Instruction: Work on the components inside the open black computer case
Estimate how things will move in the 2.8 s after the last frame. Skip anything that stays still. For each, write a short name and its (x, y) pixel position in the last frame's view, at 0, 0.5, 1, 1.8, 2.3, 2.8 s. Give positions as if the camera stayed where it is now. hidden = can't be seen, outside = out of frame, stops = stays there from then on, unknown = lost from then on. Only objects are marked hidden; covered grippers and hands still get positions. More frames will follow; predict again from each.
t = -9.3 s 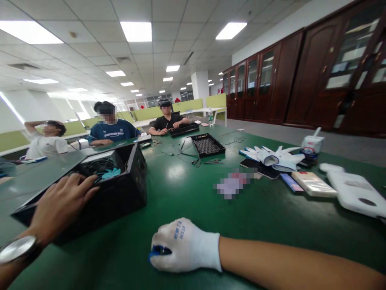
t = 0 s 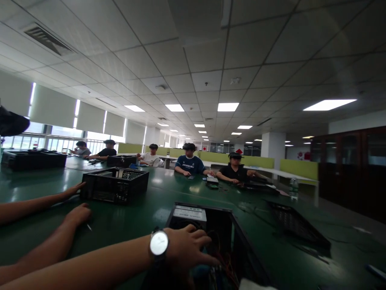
open black computer case: (210, 251) (210, 251) (198, 236) (197, 207) stops

